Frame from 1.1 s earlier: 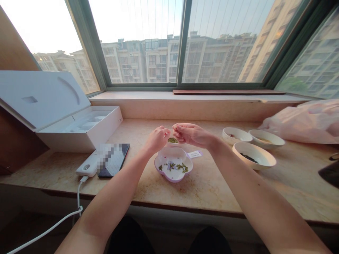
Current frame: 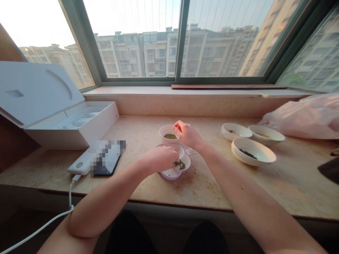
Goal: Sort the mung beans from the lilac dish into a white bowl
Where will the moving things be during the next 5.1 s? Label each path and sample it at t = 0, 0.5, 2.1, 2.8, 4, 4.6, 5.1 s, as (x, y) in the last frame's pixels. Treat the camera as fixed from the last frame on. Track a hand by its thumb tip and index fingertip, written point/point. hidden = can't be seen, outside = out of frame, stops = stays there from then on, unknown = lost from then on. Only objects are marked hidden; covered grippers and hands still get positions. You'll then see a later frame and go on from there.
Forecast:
green mung bean: hidden hidden (174, 139) (178, 129) hidden hidden hidden
left hand: (173, 164)/(173, 166) (174, 163)/(174, 168) (176, 137)/(173, 145) (182, 129)/(176, 135) (170, 133)/(169, 137) (164, 149)/(162, 154) (158, 159)/(161, 163)
right hand: (174, 129)/(174, 132) (177, 131)/(176, 132) (161, 159)/(165, 157) (161, 169)/(156, 164) (160, 154)/(165, 159) (173, 129)/(177, 142) (182, 142)/(181, 141)

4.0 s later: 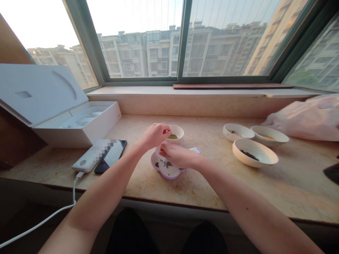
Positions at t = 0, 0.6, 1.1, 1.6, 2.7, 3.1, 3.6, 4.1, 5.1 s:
left hand: (170, 133)/(170, 136) (164, 149)/(162, 154) (158, 158)/(161, 162) (160, 158)/(160, 162) (173, 145)/(175, 151) (175, 146)/(177, 150) (176, 148)/(178, 152) (180, 146)/(179, 145) (172, 128)/(167, 128)
right hand: (160, 153)/(165, 158) (172, 129)/(177, 142) (181, 142)/(180, 141) (180, 143)/(180, 142) (176, 133)/(175, 133) (173, 128)/(173, 129) (177, 133)/(175, 135) (178, 134)/(177, 135) (164, 160)/(163, 162)

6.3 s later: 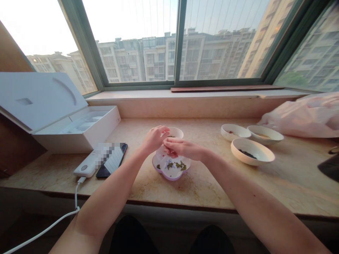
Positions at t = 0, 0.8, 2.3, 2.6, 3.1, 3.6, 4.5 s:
left hand: (168, 134)/(170, 134) (171, 164)/(172, 160) (178, 150)/(179, 150) (179, 141)/(175, 138) (167, 131)/(163, 130) (169, 135)/(163, 133) (167, 136)/(169, 139)
right hand: (163, 144)/(169, 150) (174, 138)/(175, 141) (177, 136)/(176, 136) (170, 149)/(169, 151) (168, 169)/(166, 164) (166, 163)/(168, 166) (170, 161)/(167, 163)

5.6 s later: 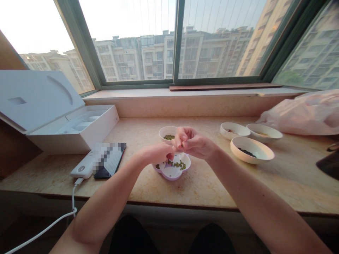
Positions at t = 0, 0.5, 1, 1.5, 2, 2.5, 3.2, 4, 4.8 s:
green mung bean: hidden hidden hidden (171, 138) (164, 132) (171, 130) hidden hidden hidden
left hand: (166, 159)/(170, 162) (166, 160)/(169, 164) (170, 158)/(174, 156) (172, 141)/(165, 132) (165, 135)/(157, 127) (171, 132)/(167, 127) (166, 134)/(172, 135) (169, 134)/(172, 136) (172, 139)/(172, 143)
right hand: (182, 148)/(186, 142) (177, 134)/(183, 133) (176, 134)/(174, 135) (176, 134)/(173, 134) (163, 154)/(161, 154) (164, 164)/(161, 165) (164, 160)/(163, 163) (165, 159)/(167, 164) (176, 137)/(180, 135)

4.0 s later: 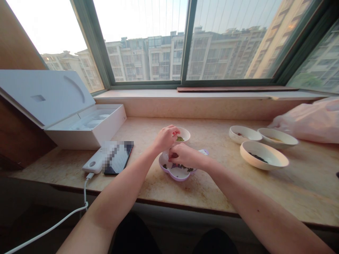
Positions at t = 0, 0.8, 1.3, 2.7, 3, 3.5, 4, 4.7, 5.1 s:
green mung bean: hidden (187, 136) (191, 135) (182, 127) (185, 126) hidden hidden hidden hidden
left hand: (176, 135)/(179, 137) (179, 140)/(179, 144) (185, 160)/(190, 160) (186, 160)/(183, 162) (191, 141)/(183, 149) (187, 136)/(184, 141) (185, 138)/(181, 143) (184, 128)/(179, 138) (179, 135)/(181, 137)
right hand: (172, 160)/(173, 164) (186, 138)/(189, 137) (191, 136)/(192, 136) (182, 129)/(186, 127) (182, 126)/(185, 125) (185, 132)/(180, 131) (183, 135)/(181, 137) (177, 167)/(173, 165) (176, 164)/(174, 166)

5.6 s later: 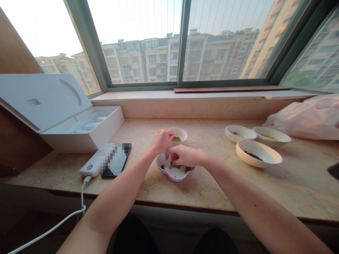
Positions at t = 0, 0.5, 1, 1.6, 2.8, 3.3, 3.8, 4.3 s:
green mung bean: hidden hidden hidden hidden (191, 137) (187, 131) (179, 133) hidden
left hand: (172, 136)/(175, 138) (176, 137)/(175, 142) (177, 137)/(177, 140) (175, 135)/(175, 140) (172, 163)/(170, 166) (181, 158)/(181, 159) (182, 149)/(177, 145) (181, 142)/(175, 139)
right hand: (176, 164)/(168, 162) (175, 164)/(169, 163) (172, 164)/(172, 166) (175, 157)/(174, 159) (189, 139)/(191, 137) (185, 133)/(187, 130) (180, 135)/(178, 136) (180, 139)/(176, 140)

